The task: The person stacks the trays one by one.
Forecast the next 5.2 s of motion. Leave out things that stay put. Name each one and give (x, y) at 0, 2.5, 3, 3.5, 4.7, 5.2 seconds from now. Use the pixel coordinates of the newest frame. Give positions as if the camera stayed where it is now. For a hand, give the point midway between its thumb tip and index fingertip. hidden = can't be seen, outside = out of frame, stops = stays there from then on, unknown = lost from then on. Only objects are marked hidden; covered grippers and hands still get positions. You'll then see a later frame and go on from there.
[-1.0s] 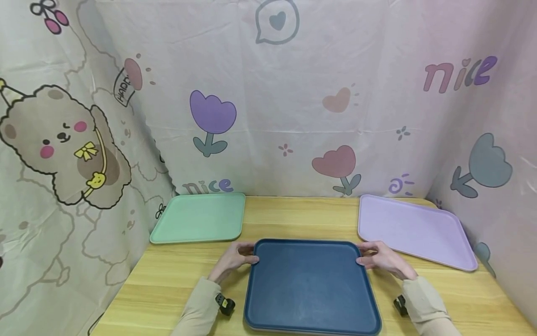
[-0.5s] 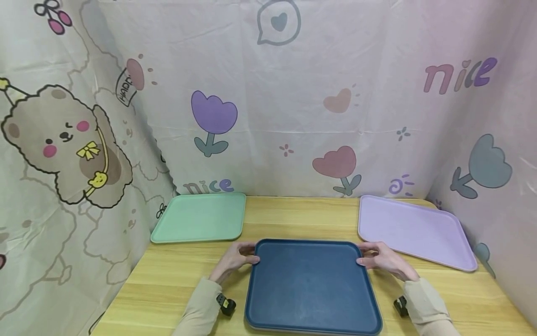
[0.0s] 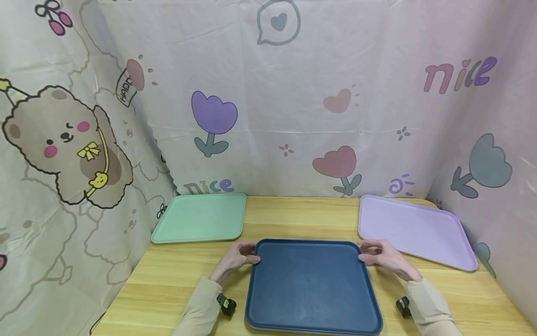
purple tray: (415, 231) hidden hidden (368, 223) (303, 218) (303, 217)
left hand: (254, 255) (254, 253) (254, 254) (255, 254) (250, 234) (252, 214)

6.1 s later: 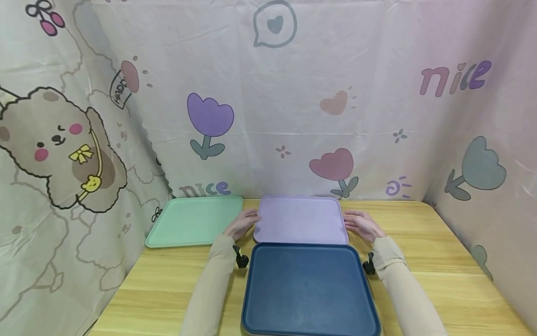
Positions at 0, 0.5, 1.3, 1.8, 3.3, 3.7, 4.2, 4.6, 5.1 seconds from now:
purple tray: (300, 220) (300, 221) (300, 217) (302, 214) (304, 230) (305, 238) (307, 250) (307, 259) (308, 266)
left hand: (253, 216) (252, 217) (249, 214) (249, 210) (248, 224) (248, 233) (247, 244) (244, 252) (246, 260)
right hand: (343, 218) (340, 219) (340, 215) (344, 211) (351, 222) (352, 230) (355, 241) (356, 250) (357, 260)

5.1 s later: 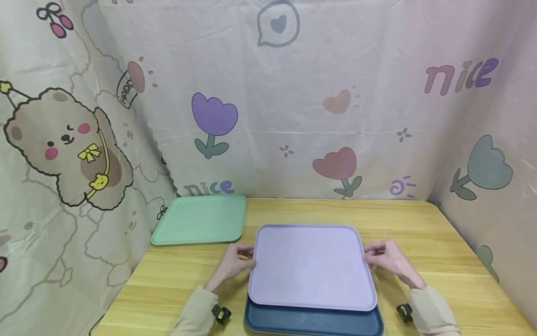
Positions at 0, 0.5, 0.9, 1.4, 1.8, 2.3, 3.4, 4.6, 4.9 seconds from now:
purple tray: (310, 265) (311, 271) (311, 275) (311, 278) (311, 278) (311, 280) (312, 285) stops
left hand: (249, 258) (250, 262) (248, 270) (246, 269) (252, 250) (254, 252) (254, 258) stops

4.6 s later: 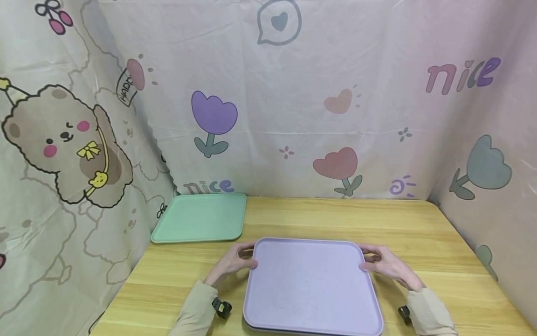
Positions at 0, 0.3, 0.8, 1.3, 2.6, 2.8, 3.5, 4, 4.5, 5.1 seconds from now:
mint green tray: (202, 217) (202, 217) (202, 217) (202, 217) (209, 216) (211, 216) (228, 216) (253, 217) (278, 217) (299, 217)
left hand: (253, 257) (253, 255) (225, 237) (180, 226) (158, 230) (161, 230) (177, 235) (199, 234) (222, 233) (242, 234)
right hand: (354, 260) (354, 260) (356, 254) (362, 241) (366, 241) (367, 241) (365, 241) (365, 241) (366, 242) (362, 240)

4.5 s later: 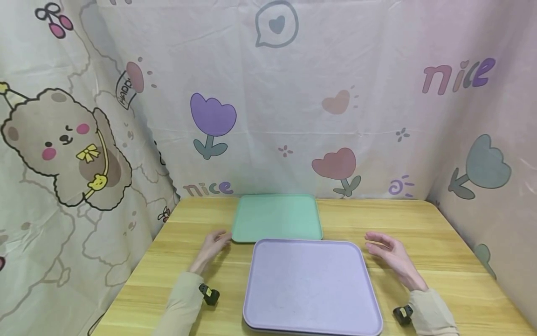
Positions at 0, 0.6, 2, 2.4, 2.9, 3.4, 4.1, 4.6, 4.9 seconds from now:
mint green tray: (277, 218) (298, 218) (302, 218) (303, 218) (302, 218) (303, 218) (301, 213) stops
left hand: (221, 235) (241, 235) (249, 218) (253, 217) (254, 217) (255, 217) (253, 211) stops
right hand: (365, 242) (361, 240) (344, 216) (341, 216) (339, 216) (339, 216) (341, 212) (343, 209) (345, 210)

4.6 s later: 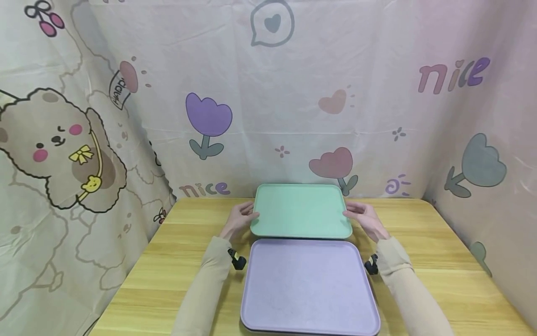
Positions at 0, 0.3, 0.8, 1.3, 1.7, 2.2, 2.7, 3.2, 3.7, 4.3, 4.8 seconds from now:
mint green tray: (300, 211) (301, 211) (301, 222) (304, 235) (305, 243) (306, 253) (305, 263) (307, 267) (307, 267) (307, 271) (308, 275)
left hand: (249, 209) (248, 210) (245, 219) (245, 230) (244, 237) (243, 244) (241, 251) (244, 256) (250, 236) (251, 239) (251, 242)
right hand: (340, 209) (343, 210) (346, 218) (351, 227) (354, 237) (355, 243) (355, 250) (354, 252) (347, 238) (347, 241) (347, 245)

